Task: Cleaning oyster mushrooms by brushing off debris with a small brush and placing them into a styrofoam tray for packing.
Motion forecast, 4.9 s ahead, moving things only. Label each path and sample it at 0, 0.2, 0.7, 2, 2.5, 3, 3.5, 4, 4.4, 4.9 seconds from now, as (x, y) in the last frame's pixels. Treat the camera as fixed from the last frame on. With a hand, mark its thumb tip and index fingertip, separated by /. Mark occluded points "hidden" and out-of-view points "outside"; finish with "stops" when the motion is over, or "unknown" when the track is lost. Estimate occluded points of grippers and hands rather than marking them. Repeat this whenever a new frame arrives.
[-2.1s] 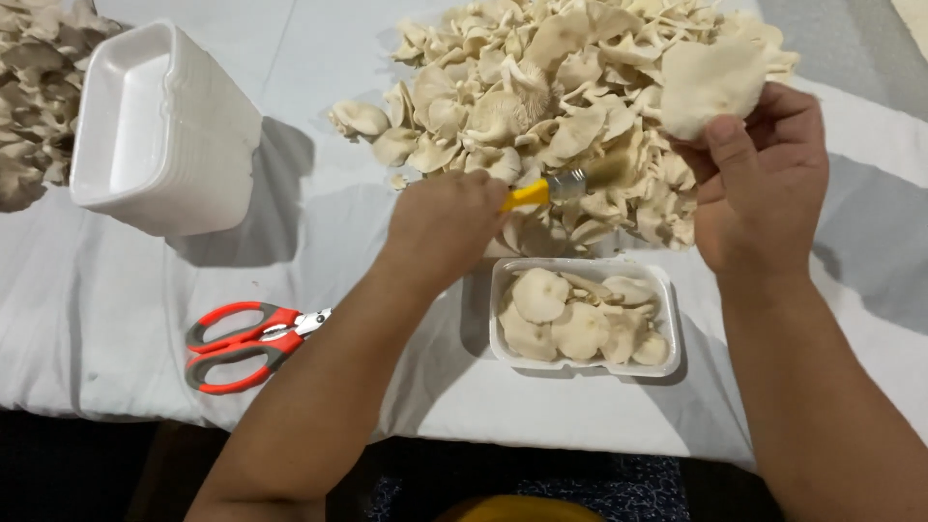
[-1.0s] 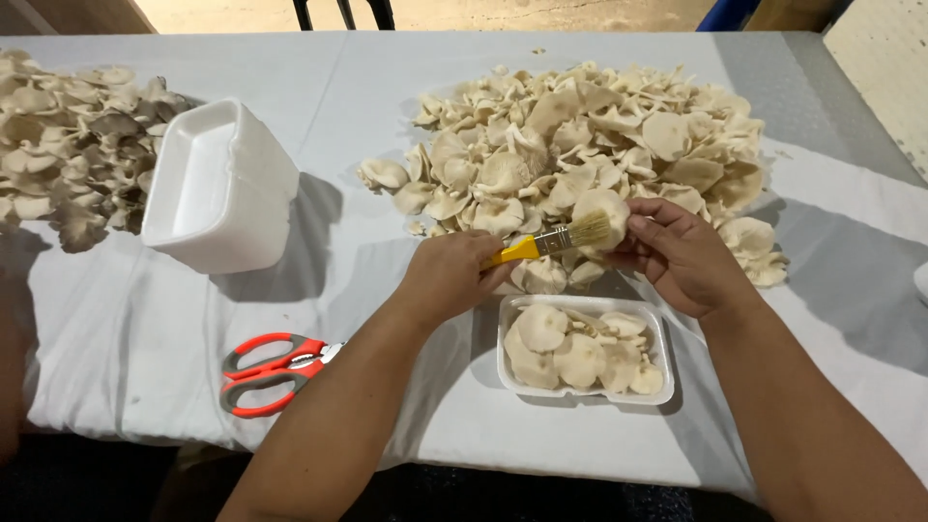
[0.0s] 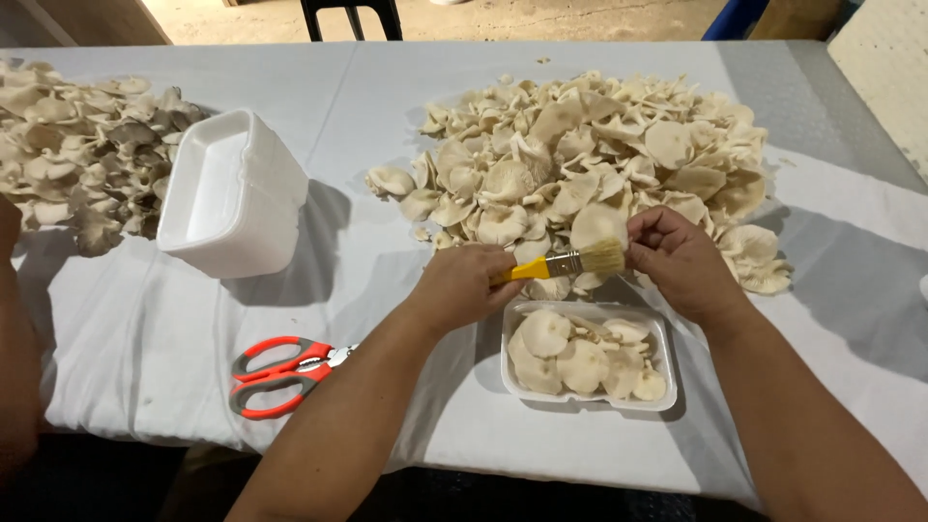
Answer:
small paintbrush with yellow handle: (545, 267) (545, 268) (536, 259) (540, 264) (518, 243) (544, 267) (486, 225) (513, 231) (539, 256) (504, 243)
round cream oyster mushroom: (599, 232) (600, 238) (606, 235) (594, 244) (606, 233) (592, 246) (616, 222) (611, 227) stops
left hand: (522, 284)/(506, 283) (522, 284)/(506, 283) (513, 281)/(498, 274) (516, 282)/(502, 279) (493, 261)/(485, 260) (517, 285)/(505, 278) (476, 251)/(457, 254) (496, 253)/(476, 253) (515, 274)/(495, 275) (489, 260)/(463, 263)
right hand: (623, 246)/(629, 227) (618, 250)/(627, 232) (627, 242)/(637, 227) (618, 251)/(622, 233) (625, 233)/(630, 221) (614, 249)/(618, 234) (639, 226)/(645, 216) (635, 231)/(637, 219) (624, 233)/(631, 222) (623, 236)/(637, 225)

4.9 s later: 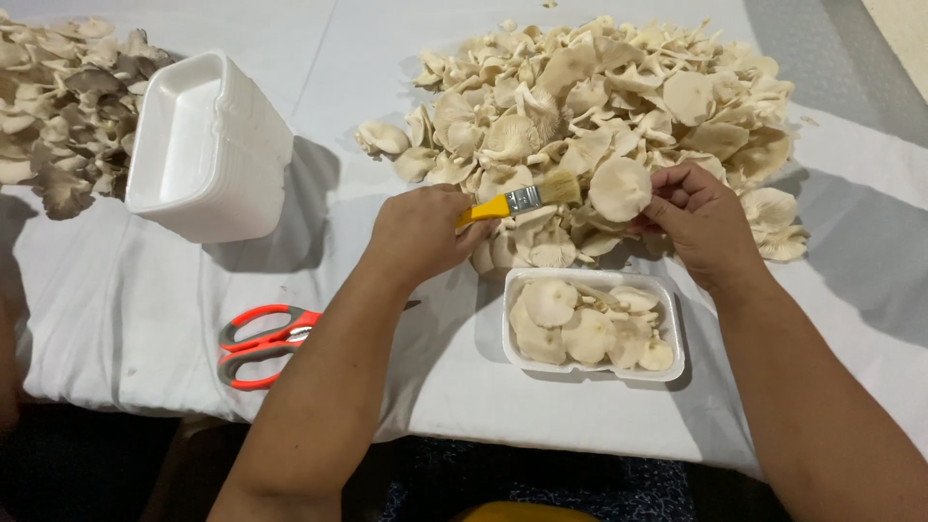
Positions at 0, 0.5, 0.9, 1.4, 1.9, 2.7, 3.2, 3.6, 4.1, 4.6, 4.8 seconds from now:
small paintbrush with yellow handle: (506, 204) (536, 218) (505, 199) (516, 205) (529, 215) (520, 206) (528, 212) (516, 208) (495, 201) (527, 215) (491, 198)
left hand: (491, 222)/(462, 226) (527, 233)/(489, 239) (497, 214)/(470, 228) (505, 217)/(477, 230) (518, 227)/(483, 235) (511, 220)/(482, 225) (520, 225)/(491, 232) (509, 221)/(479, 231) (489, 215)/(459, 225) (517, 230)/(487, 232) (487, 214)/(460, 224)

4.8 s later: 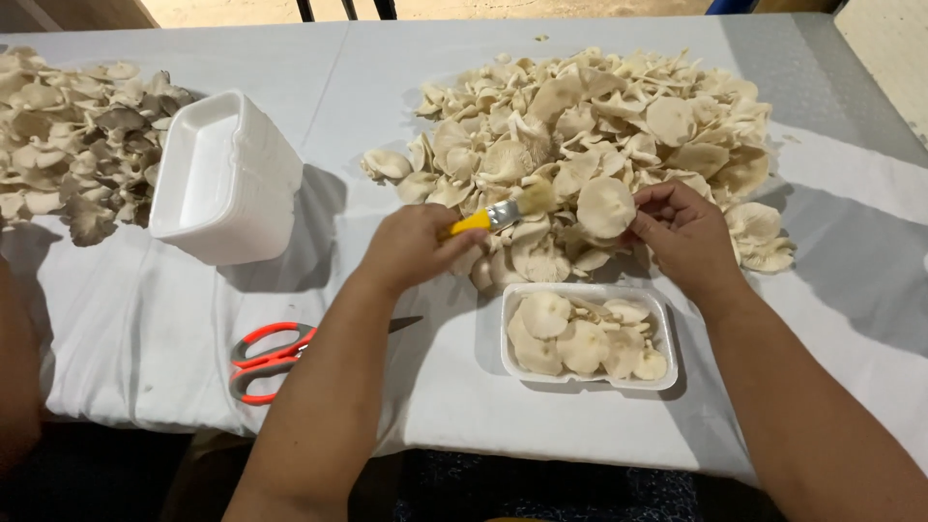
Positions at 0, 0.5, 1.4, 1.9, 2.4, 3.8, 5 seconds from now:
small paintbrush with yellow handle: (487, 219) (518, 235) (502, 221) (531, 240) (510, 218) (511, 230) (535, 246)
round cream oyster mushroom: (605, 207) (593, 217) (599, 214) (590, 222) (592, 221) (617, 196) (597, 217)
left hand: (483, 233)/(459, 244) (511, 248)/(491, 256) (495, 238)/(474, 245) (519, 255)/(495, 257) (500, 235)/(480, 242) (500, 245)/(481, 247) (523, 259)/(504, 257)
right hand: (625, 217)/(634, 201) (612, 223)/(621, 207) (619, 219)/(627, 203) (609, 228)/(616, 211) (611, 227)/(617, 209) (635, 204)/(646, 192) (618, 219)/(626, 207)

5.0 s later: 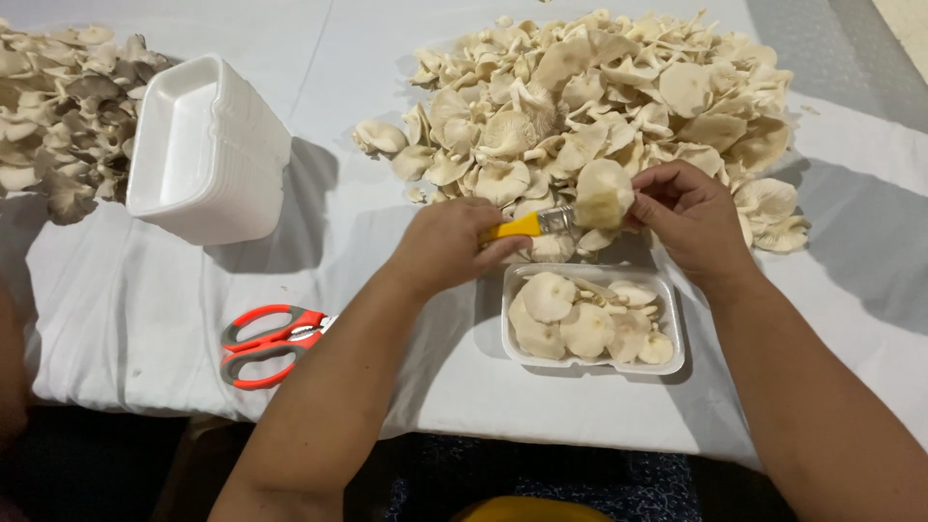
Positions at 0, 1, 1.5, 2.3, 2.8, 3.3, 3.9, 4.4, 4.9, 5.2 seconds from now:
small paintbrush with yellow handle: (538, 223) (526, 211) (506, 184) (528, 209) (498, 177) (538, 216) (538, 231) (525, 208) (540, 231) (536, 229)
round cream oyster mushroom: (603, 193) (606, 195) (599, 208) (595, 209) (598, 207) (600, 198) (616, 177) (601, 193) (610, 184) (628, 170)
left hand: (525, 238)/(505, 236) (515, 225)/(493, 231) (496, 205)/(472, 210) (515, 228)/(494, 226) (488, 199)/(467, 207) (524, 234)/(503, 230) (524, 247)/(502, 239) (515, 228)/(495, 226) (528, 247)/(504, 239) (523, 246)/(498, 241)
right hand: (625, 195)/(635, 182) (629, 196)/(637, 179) (624, 202)/(626, 186) (621, 207)/(623, 188) (623, 205)/(626, 187) (622, 199)/(625, 182) (638, 182)/(647, 169) (626, 192)/(633, 178) (633, 186)/(642, 171) (654, 172)/(666, 160)

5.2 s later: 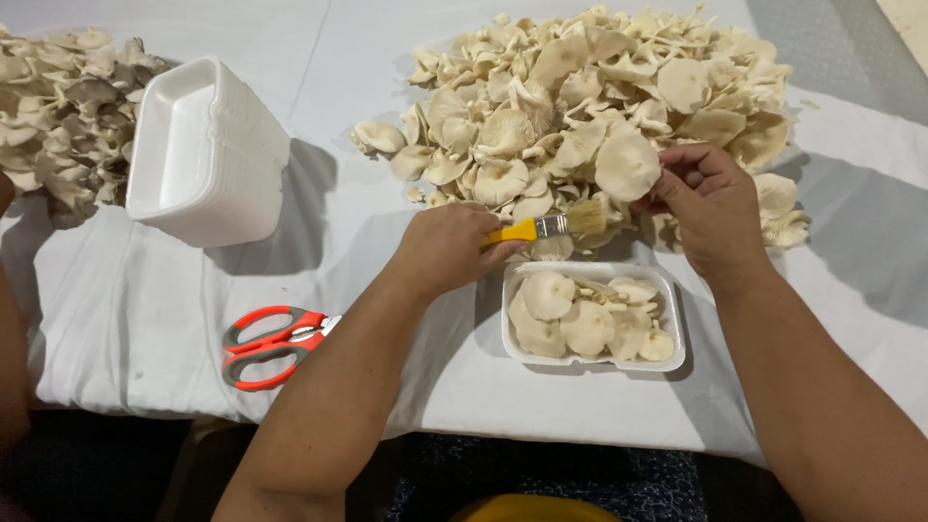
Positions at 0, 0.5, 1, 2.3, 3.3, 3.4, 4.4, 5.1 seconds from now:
small paintbrush with yellow handle: (535, 228) (485, 171) (496, 181) (509, 195) stops
round cream oyster mushroom: (626, 167) (620, 193) (582, 291) (576, 305) (578, 300) (578, 299) stops
left hand: (522, 244)/(497, 240) (479, 193)/(445, 216) (490, 201)/(456, 221) (501, 212)/(460, 233) (505, 216)/(462, 234) stops
right hand: (653, 168)/(665, 157) (651, 214)/(649, 197) (619, 302)/(607, 295) (568, 304)/(549, 267) (592, 324)/(583, 290) (595, 333)/(602, 302) (749, 187)/(759, 192) (754, 226)/(768, 227)

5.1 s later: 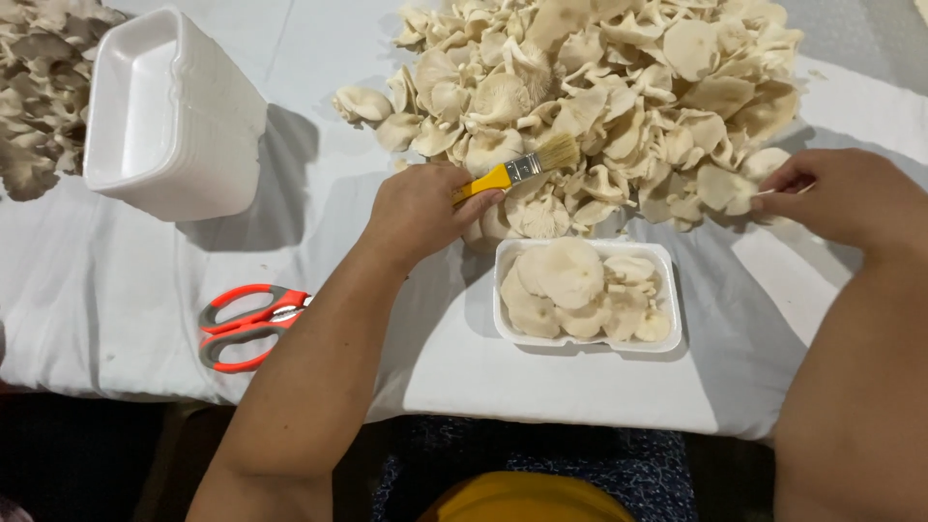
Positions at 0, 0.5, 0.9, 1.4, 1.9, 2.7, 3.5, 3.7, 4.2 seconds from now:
small paintbrush with yellow handle: (506, 174) (524, 190) (519, 189) (523, 191) (525, 179) (539, 197) (528, 188) (532, 191) (522, 181)
cream oyster mushroom with ragged edge: (725, 190) (674, 159) (634, 181) (638, 180) (604, 160) (583, 173) (616, 162) (605, 163) (595, 160)
left hand: (498, 192)/(452, 214) (513, 210)/(469, 221) (510, 208)/(464, 222) (513, 212)/(469, 223) (510, 199)/(484, 197) (523, 217)/(496, 213) (516, 210)/(480, 214) (520, 212)/(482, 217) (506, 202)/(484, 202)
right hand: (755, 202)/(769, 204) (709, 169)/(712, 151) (670, 188)/(666, 172) (667, 187)/(666, 170) (630, 178)/(649, 154) (614, 194)/(629, 163) (647, 163)/(663, 139) (640, 169)/(648, 145) (628, 178)/(648, 158)

